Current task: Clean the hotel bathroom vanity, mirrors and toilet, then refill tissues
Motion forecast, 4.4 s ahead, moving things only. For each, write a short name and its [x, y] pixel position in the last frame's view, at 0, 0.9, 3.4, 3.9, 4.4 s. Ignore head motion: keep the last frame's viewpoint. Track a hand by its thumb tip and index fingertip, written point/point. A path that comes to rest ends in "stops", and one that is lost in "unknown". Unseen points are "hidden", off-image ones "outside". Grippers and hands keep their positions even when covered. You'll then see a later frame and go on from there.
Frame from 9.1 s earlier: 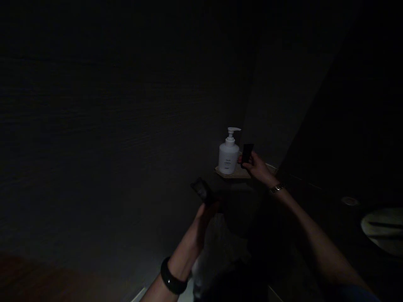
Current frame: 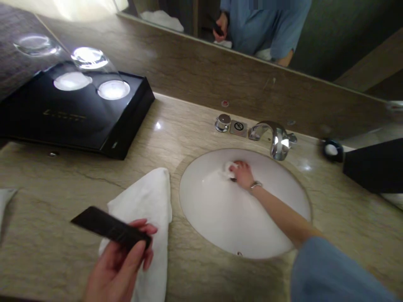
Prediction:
white cleaning cloth: [228, 171] [267, 240] [218, 229] [237, 171] [231, 171]
small black toiletry tube: [112, 229] [253, 162] hidden hidden [84, 150]
left hand: [141, 240]/[137, 227] [228, 180]/[244, 160] unknown
right hand: [230, 176]/[225, 173] [254, 172]/[241, 164] [221, 228]/[217, 213] [238, 179]/[236, 170] [236, 177]/[233, 170]

